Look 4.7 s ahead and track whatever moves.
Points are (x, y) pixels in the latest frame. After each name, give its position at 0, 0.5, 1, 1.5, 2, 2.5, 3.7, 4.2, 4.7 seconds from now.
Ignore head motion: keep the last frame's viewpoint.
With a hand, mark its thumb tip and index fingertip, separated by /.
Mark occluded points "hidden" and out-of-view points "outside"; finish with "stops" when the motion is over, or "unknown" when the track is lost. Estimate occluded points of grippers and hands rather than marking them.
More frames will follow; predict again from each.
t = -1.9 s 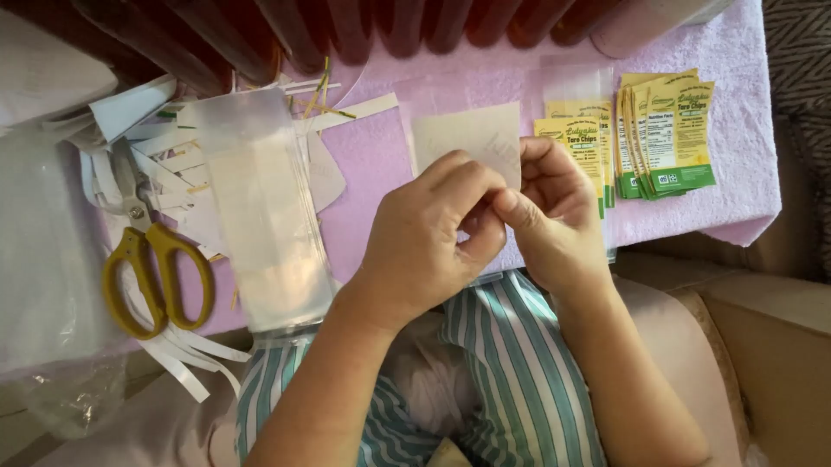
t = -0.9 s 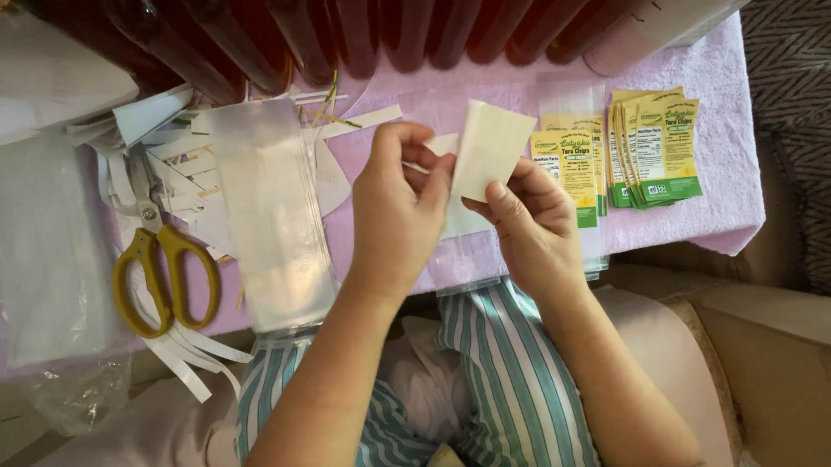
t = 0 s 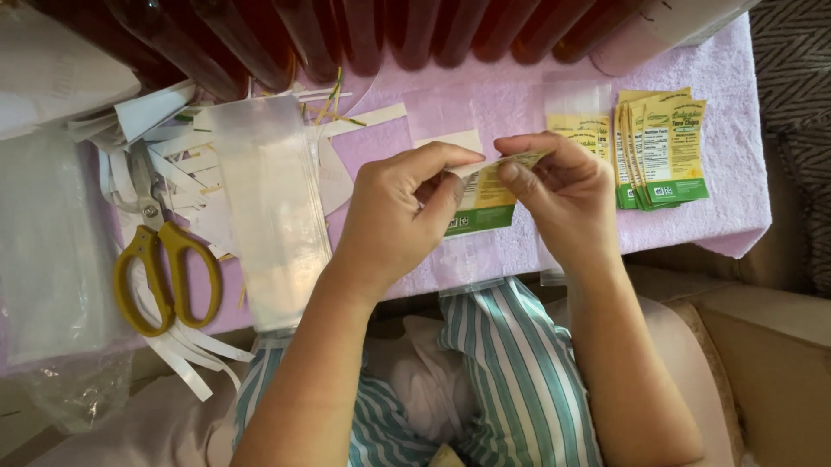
yellow and green taro chips label: (483, 188) (459, 172) (458, 182) (456, 184) (454, 184) (454, 184) (453, 182) (455, 182) (441, 159)
left hand: (463, 178)/(485, 164) (430, 176)/(412, 162) (432, 209)/(433, 179) (430, 210)/(431, 180) (431, 210)/(432, 162) (431, 209)/(430, 159) (431, 207)/(444, 168) (398, 235)/(414, 243) (423, 190)/(434, 186)
right hand: (491, 171)/(498, 149) (473, 173)/(502, 137) (463, 192)/(477, 163) (467, 191)/(478, 166) (467, 190)/(475, 159) (467, 191)/(473, 156) (470, 193)/(460, 141) (462, 143)/(445, 121) (438, 134)/(425, 140)

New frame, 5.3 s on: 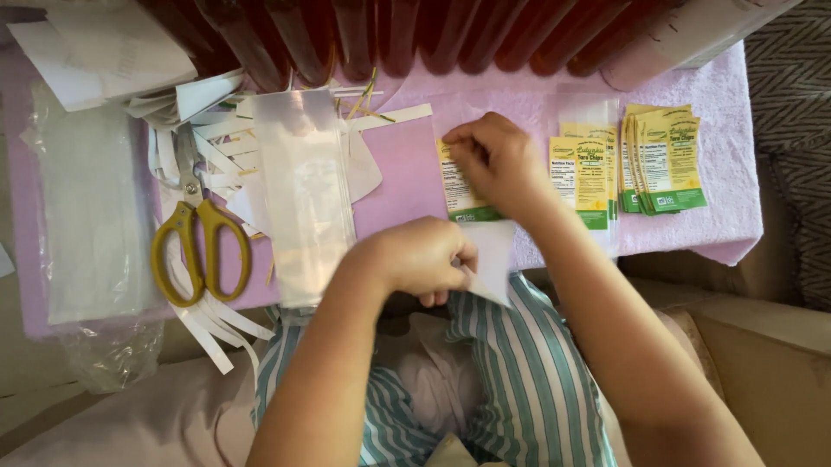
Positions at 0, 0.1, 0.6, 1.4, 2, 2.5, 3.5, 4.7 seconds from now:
yellow and green taro chips label: (462, 182) (462, 186) (462, 185) (462, 185) (469, 179) (585, 167) (599, 162) (599, 162)
yellow and green taro chips label: (671, 163) (671, 163) (671, 163) (671, 163) (671, 163) (671, 163) (667, 154) (543, 240)
clear plastic bag with white-backed label: (467, 192) (467, 192) (467, 192) (467, 192) (470, 190) (583, 174) (600, 165) (600, 165)
clear plastic bag with white-backed label: (303, 197) (303, 197) (303, 197) (311, 196) (308, 197) (414, 201) (466, 181) (481, 156)
white label backing paper: (483, 262) (501, 305) (203, 136) (216, 153) stops
left hand: (467, 282)/(461, 291) (460, 274)/(466, 285) (173, 190)/(186, 167) (296, 188)/(254, 174) (268, 186)/(252, 176) (388, 182)/(378, 169) (446, 171)/(428, 126) (515, 201)/(519, 199)
right hand: (456, 153)/(450, 143) (458, 163)/(446, 142) (456, 162)/(446, 141) (455, 165)/(446, 147) (448, 201)/(479, 124) (580, 168)/(617, 110) (643, 158)/(699, 133) (510, 198)/(519, 189)

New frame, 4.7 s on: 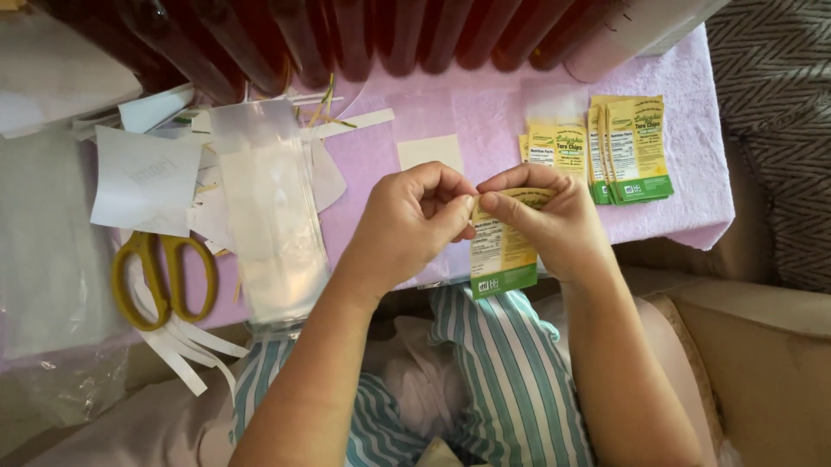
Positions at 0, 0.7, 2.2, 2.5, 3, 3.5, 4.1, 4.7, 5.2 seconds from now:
left hand: (473, 205)/(478, 202) (466, 214)/(469, 211) (462, 216)/(469, 225) (463, 216)/(469, 222) (462, 210)/(469, 216) (463, 206)/(467, 213) (460, 200)/(457, 212) (457, 207)/(468, 221) (460, 206)/(463, 216)
right hand: (471, 201)/(480, 191) (467, 207)/(480, 196) (467, 214)/(479, 206) stops

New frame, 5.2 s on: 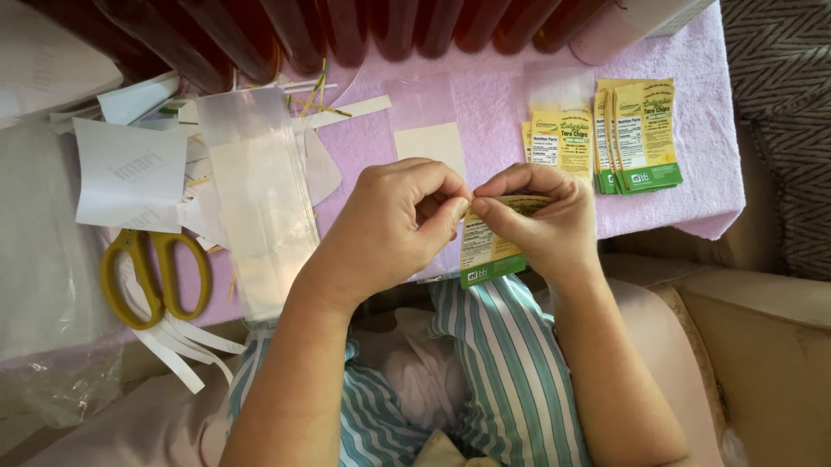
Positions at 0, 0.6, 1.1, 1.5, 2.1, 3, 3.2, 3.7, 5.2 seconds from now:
left hand: (458, 201)/(462, 211) (459, 191)/(455, 205) (466, 185)/(458, 196) (468, 187)/(463, 195) (470, 186)/(464, 192) (464, 196)/(465, 209) (465, 198)/(466, 209) (459, 193)/(450, 207) (461, 193)/(453, 209)
right hand: (465, 206)/(479, 195) (467, 198)/(480, 188) (472, 188)/(483, 182) (472, 189)/(486, 182) (472, 188)/(485, 181) (473, 203)/(486, 195) (472, 202)/(486, 194) stops

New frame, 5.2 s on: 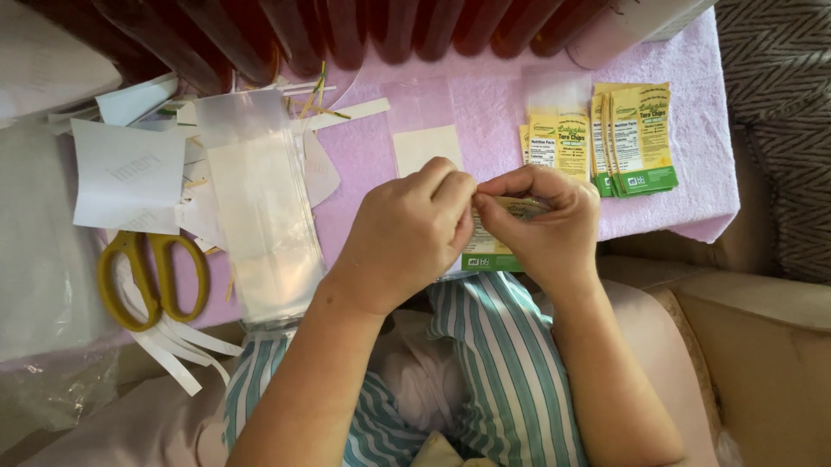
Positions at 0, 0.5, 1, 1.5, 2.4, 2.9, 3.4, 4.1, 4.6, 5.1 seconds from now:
yellow and green taro chips label: (492, 232) (501, 250) (501, 249) (499, 248) (501, 246) (504, 246) (500, 240) (499, 239) (501, 245) (504, 247)
left hand: (465, 194)/(457, 210) (472, 207)/(482, 219) (472, 207)/(479, 220) (472, 206)/(478, 216) (469, 202)/(469, 218) (469, 205)/(473, 221) (466, 202)/(467, 212) (465, 204)/(464, 214) (466, 205)/(473, 221) (468, 208)/(474, 223)
right hand: (471, 200)/(483, 191) (475, 207)/(486, 200) (472, 213)/(486, 203) (473, 208)/(487, 197) (476, 209)/(488, 203) (476, 211)/(492, 209) (476, 210)/(487, 204) (479, 209)/(487, 201) (480, 211)/(487, 207) (480, 219)/(490, 213)

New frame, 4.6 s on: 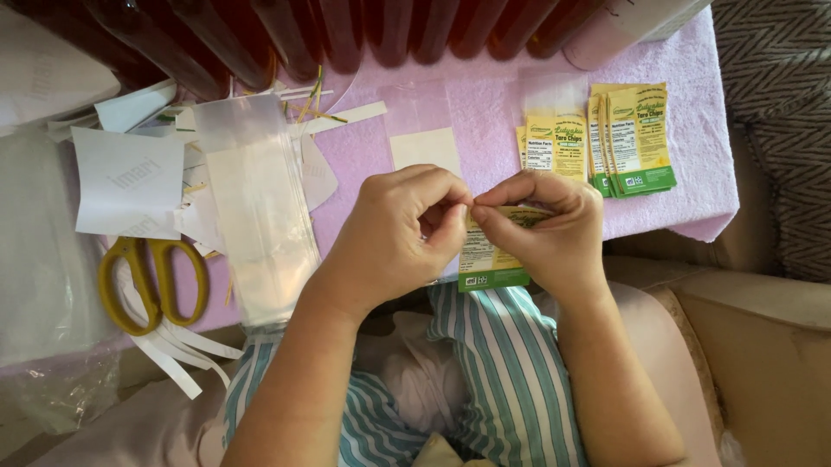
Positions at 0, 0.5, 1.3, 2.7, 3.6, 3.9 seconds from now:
yellow and green taro chips label: (493, 244) (496, 246) (499, 248) (469, 141) (459, 190) (455, 192)
left hand: (458, 205)/(464, 220) (459, 207)/(465, 223) (463, 219)/(469, 226) (421, 152)/(423, 165) (429, 185)/(443, 195) (425, 188)/(437, 198)
right hand: (473, 211)/(480, 207) (473, 219)/(483, 212) (472, 218)/(485, 215) (498, 172)/(492, 163) (475, 175)/(482, 167) (449, 172)/(469, 182)

